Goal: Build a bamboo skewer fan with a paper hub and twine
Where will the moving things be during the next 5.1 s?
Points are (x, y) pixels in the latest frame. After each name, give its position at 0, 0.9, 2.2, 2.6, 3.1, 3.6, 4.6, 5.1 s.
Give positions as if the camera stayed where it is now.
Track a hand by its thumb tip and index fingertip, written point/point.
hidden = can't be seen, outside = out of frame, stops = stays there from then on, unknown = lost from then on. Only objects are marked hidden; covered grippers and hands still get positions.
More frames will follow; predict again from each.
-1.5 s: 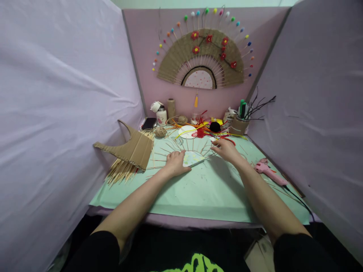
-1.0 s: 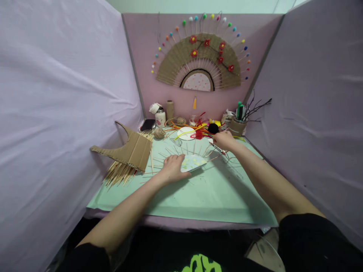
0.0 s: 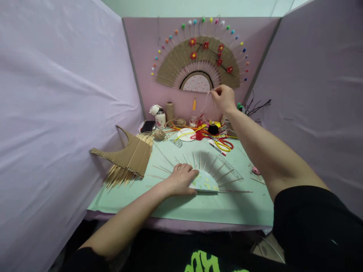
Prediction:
skewer fan with semicircular paper hub: (203, 181) (215, 187) (219, 186) (196, 170) (188, 168) stops
length of jute twine: (204, 108) (199, 118) (201, 141) (200, 126) (188, 156) (163, 188) (138, 180) (141, 179)
left hand: (195, 192)/(198, 174) (212, 196)/(207, 176) (216, 209)/(219, 188) (187, 176)/(194, 170) (191, 196)/(185, 158) (123, 170)/(121, 170) (191, 175)/(190, 181) (182, 165)/(184, 169)
right hand: (213, 92)/(212, 94) (208, 106)/(208, 109) (212, 112)/(213, 116) (214, 103)/(214, 109) (193, 144)/(193, 148) (216, 164)/(215, 158) (196, 176)/(195, 176) (194, 180)/(195, 181)

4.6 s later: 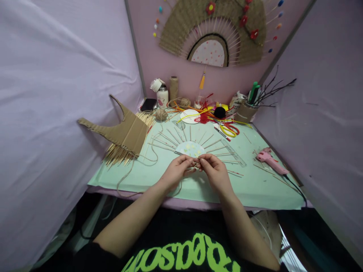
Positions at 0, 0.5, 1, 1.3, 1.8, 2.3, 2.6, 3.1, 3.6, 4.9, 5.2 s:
length of jute twine: (138, 160) (141, 159) (143, 161) (144, 163) (152, 149) (151, 148) (151, 147) (150, 147) (150, 147) hidden hidden
left hand: (195, 158)/(193, 164) (187, 147)/(188, 151) (201, 158)/(198, 161) (199, 167)/(198, 165) (174, 158)/(175, 159) (173, 153)/(175, 154) stops
right hand: (200, 159)/(199, 160) (197, 164)/(198, 165) (200, 159)/(197, 156) (205, 162)/(206, 164) (211, 166)/(211, 166) (211, 167)/(207, 167) (210, 167)/(206, 167) (210, 167)/(205, 166) (211, 166)/(207, 162) unknown

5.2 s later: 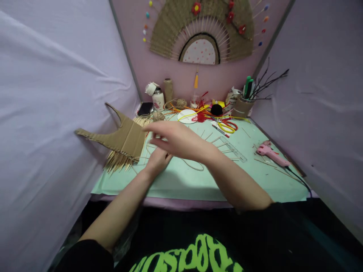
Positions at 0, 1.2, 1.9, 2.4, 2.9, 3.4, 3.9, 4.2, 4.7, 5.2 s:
skewer fan with semicircular paper hub: (190, 150) (190, 150) (190, 150) (191, 150) (198, 128) (194, 122) (193, 124) stops
length of jute twine: hidden (149, 151) (149, 150) (149, 149) (153, 155) (153, 144) (151, 146) stops
right hand: (152, 141)/(142, 137) (208, 164)/(205, 166) (208, 162)/(207, 165) (208, 160)/(207, 163) (221, 127)/(226, 131) (214, 110)/(222, 112) (218, 112)/(223, 114) (217, 112)/(221, 115) (218, 112)/(220, 116) (220, 107)/(220, 109)

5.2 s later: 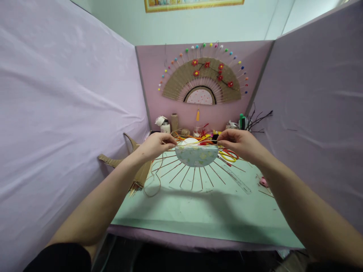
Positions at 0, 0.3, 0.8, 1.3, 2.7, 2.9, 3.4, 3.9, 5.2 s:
left hand: (175, 145)/(177, 146) (176, 145)/(176, 146) (174, 146)/(172, 147) (174, 147)/(176, 144) (169, 146)/(173, 147) (169, 146)/(174, 147) (184, 144)/(185, 143) (180, 144)/(180, 146) (179, 143)/(182, 143)
right hand: (217, 142)/(217, 143) (216, 141)/(214, 143) (216, 145)/(216, 148) (217, 145)/(217, 147) (219, 147)/(219, 148) (219, 147)/(219, 149) (219, 147)/(220, 149) (220, 148)/(221, 149) (218, 148)/(221, 151)

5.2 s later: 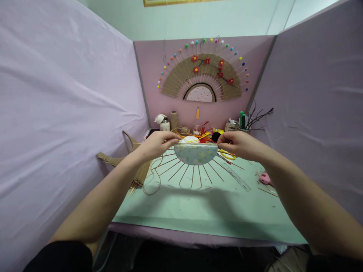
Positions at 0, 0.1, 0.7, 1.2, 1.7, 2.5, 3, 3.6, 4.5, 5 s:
skewer fan with semicircular paper hub: (196, 154) (196, 154) (195, 154) (196, 153) (196, 153) (195, 154) (195, 154) (199, 154) (198, 156) (202, 164)
length of jute twine: (157, 171) (157, 171) (157, 172) (158, 172) (158, 172) (156, 172) (156, 172) (159, 176) (159, 175) (159, 191)
left hand: (178, 140)/(182, 140) (179, 141)/(183, 142) (179, 142)/(180, 144) (179, 141)/(179, 144) (178, 141)/(178, 143) (173, 142)/(177, 144) (173, 138)/(185, 135) (193, 146)/(198, 146) (183, 148)/(195, 149) (185, 162)/(198, 160)
right hand: (218, 145)/(221, 149) (218, 145)/(221, 149) (218, 144)/(219, 148) (217, 145)/(214, 145) (218, 144)/(216, 147) (220, 145)/(216, 148) (219, 146)/(215, 148) (220, 147)/(217, 148) (222, 148)/(217, 150) (222, 162)/(220, 156)

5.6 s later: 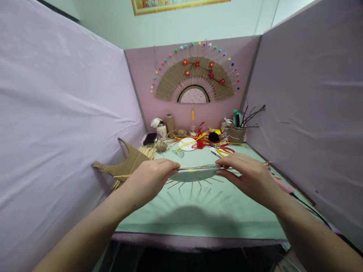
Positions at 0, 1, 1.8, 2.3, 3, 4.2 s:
skewer fan with semicircular paper hub: (195, 173) (195, 173) (190, 166) (188, 167) (189, 168) (198, 181)
length of jute twine: (179, 169) (175, 167) (175, 158) (175, 159) (175, 161) (180, 172)
pink hot glue gun: (280, 184) (280, 184) (280, 184) (274, 172) hidden (204, 200)
left hand: (175, 170)/(179, 170) (172, 175)/(170, 162) (174, 174)/(169, 172) (171, 174)/(169, 170) (174, 175)/(169, 172) (176, 186)/(176, 183)
right hand: (218, 170)/(216, 166) (221, 169)/(220, 165) (276, 174)/(277, 172) (269, 174)/(272, 176) unknown

